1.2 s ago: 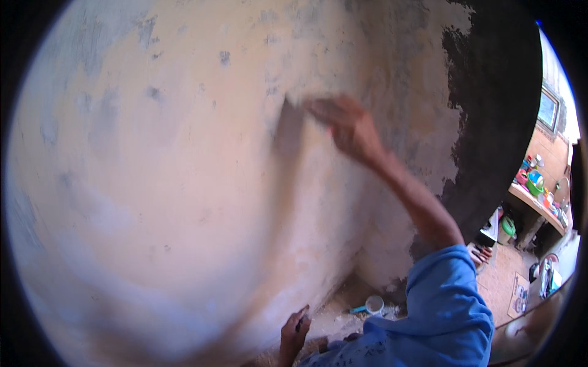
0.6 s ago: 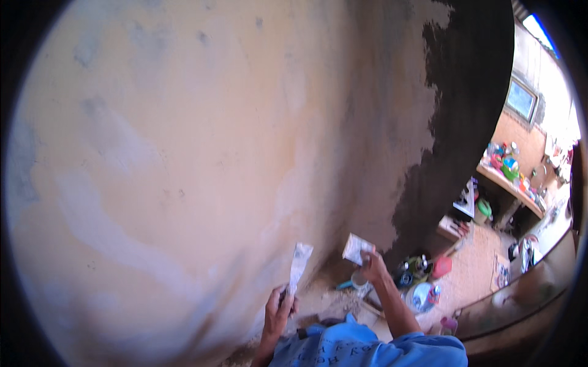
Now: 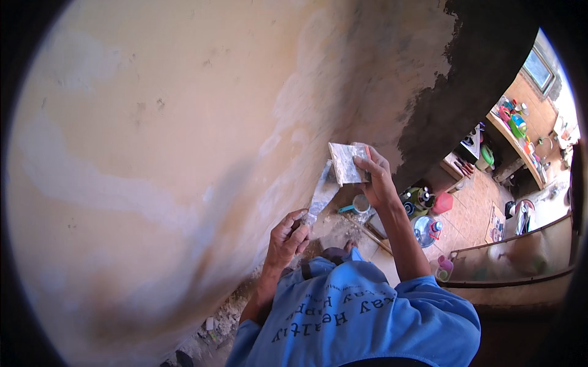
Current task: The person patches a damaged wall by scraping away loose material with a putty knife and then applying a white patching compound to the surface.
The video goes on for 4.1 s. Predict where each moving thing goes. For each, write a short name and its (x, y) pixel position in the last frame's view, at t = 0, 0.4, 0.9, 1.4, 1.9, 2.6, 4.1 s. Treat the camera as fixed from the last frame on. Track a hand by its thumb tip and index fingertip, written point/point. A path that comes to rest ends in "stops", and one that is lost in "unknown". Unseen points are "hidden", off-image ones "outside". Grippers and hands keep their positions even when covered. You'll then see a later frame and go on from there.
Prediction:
narrow metal putty knife: (319, 198) (317, 195) (315, 190) (324, 201) (319, 199) (322, 187) (321, 201)
wide rectangular scraper with orange grip: (349, 163) (357, 164) (358, 170) (355, 153) (345, 174) (339, 191) (350, 182)
left hand: (304, 226)/(307, 210) (304, 225)/(309, 213) (307, 220)/(308, 209) (312, 228)/(310, 216) (311, 218)/(313, 209) (318, 213)/(318, 207) (313, 224)/(312, 216)
right hand: (357, 158)/(353, 147) (362, 168)/(373, 162) (366, 176)/(365, 169) (359, 172)/(358, 152) (354, 167)/(351, 163) (345, 211)/(339, 191) (359, 172)/(354, 169)

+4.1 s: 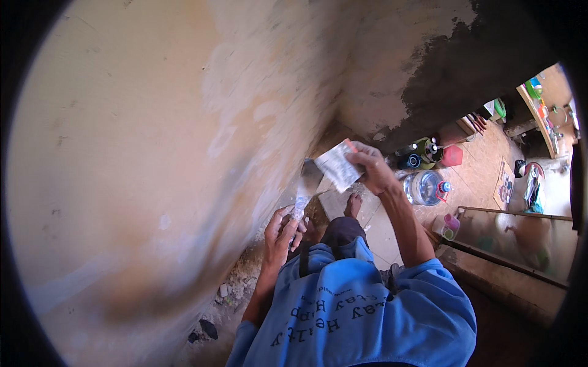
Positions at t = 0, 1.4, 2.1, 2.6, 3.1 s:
narrow metal putty knife: (304, 191) (303, 182) (303, 146) (381, 160) (318, 207)
wide rectangular scraper with orange grip: (340, 165) (344, 163) (319, 173) (307, 169) (309, 162)
left hand: (295, 221)/(295, 208) (292, 216)/(291, 201) (308, 197)/(312, 192) (298, 190)/(303, 178) (303, 190)/(303, 172)
right hand: (350, 152)/(345, 147) (356, 159)/(346, 147) (329, 182)/(321, 181) (379, 170)/(367, 172) (322, 202)/(312, 215)

